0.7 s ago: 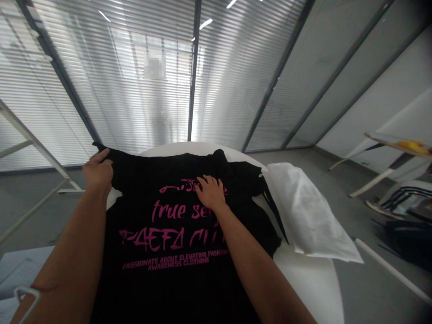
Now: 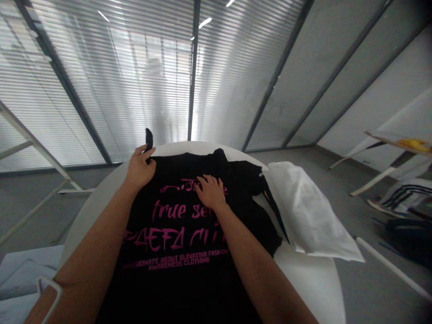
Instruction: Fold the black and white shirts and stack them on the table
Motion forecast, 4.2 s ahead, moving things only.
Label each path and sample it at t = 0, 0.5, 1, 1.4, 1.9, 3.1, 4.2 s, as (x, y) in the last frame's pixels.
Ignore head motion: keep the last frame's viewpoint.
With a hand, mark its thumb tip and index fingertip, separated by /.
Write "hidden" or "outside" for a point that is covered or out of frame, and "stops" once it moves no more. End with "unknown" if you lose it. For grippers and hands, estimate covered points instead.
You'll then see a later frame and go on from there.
left hand: (153, 160)/(155, 149) (157, 168)/(158, 162) (163, 177)/(160, 168) (143, 174)/(140, 173) (143, 169)/(140, 172) (151, 175)/(151, 168) (152, 174)/(151, 168)
right hand: (197, 185)/(198, 177) (197, 185)/(198, 177) (197, 184)/(197, 172) (196, 185)/(194, 178) (195, 186)/(193, 176) (194, 184)/(192, 179) (239, 175)/(237, 173)

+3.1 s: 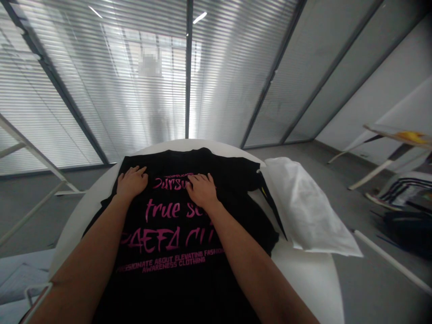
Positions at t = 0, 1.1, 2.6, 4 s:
right hand: (189, 182)/(187, 177) (235, 172)/(234, 170) (239, 171)/(240, 165) (237, 167)/(235, 169)

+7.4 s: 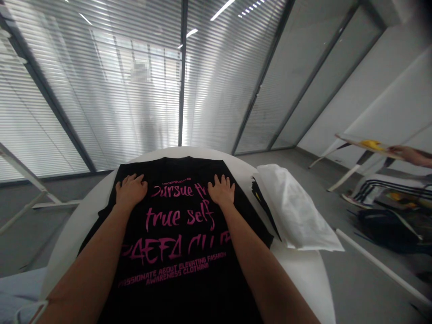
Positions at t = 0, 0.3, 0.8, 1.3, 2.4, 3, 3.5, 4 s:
left hand: (144, 181)/(143, 175) (160, 184)/(159, 173) (170, 182)/(168, 177) (169, 181)/(168, 178) (170, 182)/(168, 179) (176, 170)/(181, 165) (181, 182)/(179, 172) (172, 183)/(173, 167)

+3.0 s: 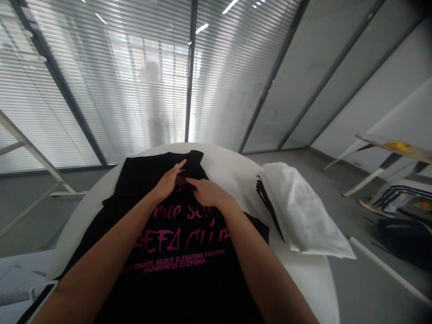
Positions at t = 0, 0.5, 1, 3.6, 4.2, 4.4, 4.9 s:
black T-shirt with pink lettering: (178, 240) (178, 241) (176, 240) (188, 238) (191, 233) stops
left hand: (177, 164)/(184, 160) (183, 177)/(182, 167) (174, 177)/(176, 162) (173, 186)/(177, 179) (178, 168)/(179, 156) (177, 170)/(177, 158) (176, 173)/(173, 163)
right hand: (196, 190)/(186, 179) (197, 203)/(195, 189) (187, 205)/(186, 201) unknown

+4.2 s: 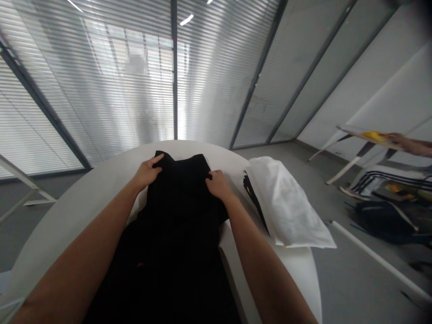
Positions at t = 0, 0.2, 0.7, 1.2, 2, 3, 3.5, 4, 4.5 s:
black T-shirt with pink lettering: (177, 236) (177, 236) (175, 235) (176, 234) (177, 235) (174, 262) (182, 242) (183, 224) (186, 208)
left hand: (161, 168)/(162, 155) (160, 170)/(160, 157) (160, 173)/(157, 162) (158, 187)/(162, 172) (170, 193)/(169, 182) (171, 215)/(165, 197) (178, 196)/(172, 182) (177, 181)/(171, 171) unknown
right hand: (208, 178)/(209, 173) (210, 176)/(210, 173) (202, 182)/(203, 175) (201, 182)/(204, 174) (196, 184)/(198, 176) (208, 216)/(202, 205) (213, 207)/(218, 194) (215, 210)/(217, 195) (215, 207)/(218, 198)

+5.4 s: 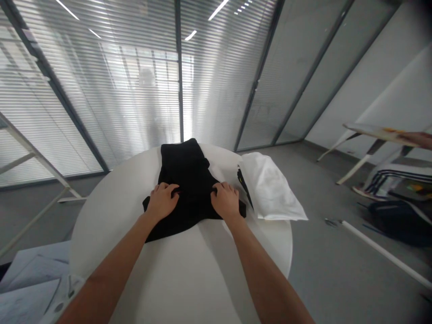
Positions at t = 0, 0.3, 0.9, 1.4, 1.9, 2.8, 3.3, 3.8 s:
black T-shirt with pink lettering: (189, 191) (188, 189) (183, 189) (183, 188) (179, 190) (178, 192) (181, 195) (182, 200)
left hand: (176, 194)/(179, 187) (185, 201)/(186, 183) (193, 203)/(190, 183) (188, 197)/(187, 184) (165, 181)/(161, 172) (155, 188)/(154, 165) (169, 199)/(174, 192) (166, 188)/(170, 186)
right hand: (216, 192)/(214, 188) (210, 185)/(209, 191) (202, 186)/(199, 192) (199, 191)/(195, 187) (193, 211)/(189, 183) (213, 202)/(202, 192) (201, 234)/(193, 229) (199, 237)/(190, 240)

